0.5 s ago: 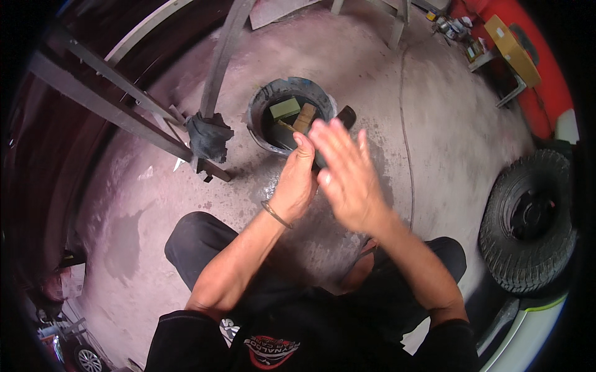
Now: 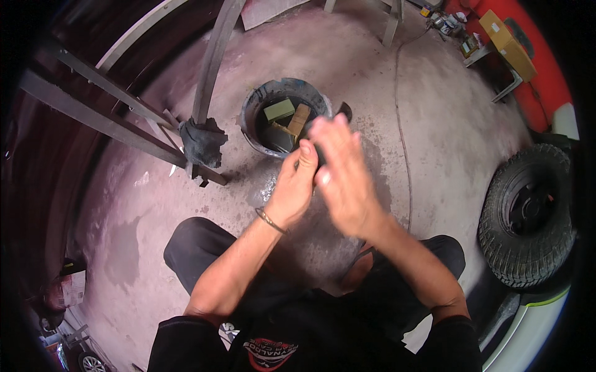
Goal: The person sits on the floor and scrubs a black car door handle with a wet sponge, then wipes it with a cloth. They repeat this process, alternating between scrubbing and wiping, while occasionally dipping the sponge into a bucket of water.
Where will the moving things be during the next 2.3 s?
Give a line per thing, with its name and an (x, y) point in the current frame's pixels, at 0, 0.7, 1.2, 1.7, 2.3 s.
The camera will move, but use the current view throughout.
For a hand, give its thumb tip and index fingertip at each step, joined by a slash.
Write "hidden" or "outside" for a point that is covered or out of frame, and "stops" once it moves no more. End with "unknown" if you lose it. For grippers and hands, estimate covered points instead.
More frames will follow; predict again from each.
black car door handle: (320, 147) (324, 144) (326, 133) (322, 141) (323, 144)
left hand: (307, 142)/(334, 132) (299, 136)/(331, 129) stops
right hand: (329, 165)/(325, 127) (342, 142)/(343, 106) (321, 172)/(322, 128) (327, 163)/(327, 121) (330, 165)/(330, 124)

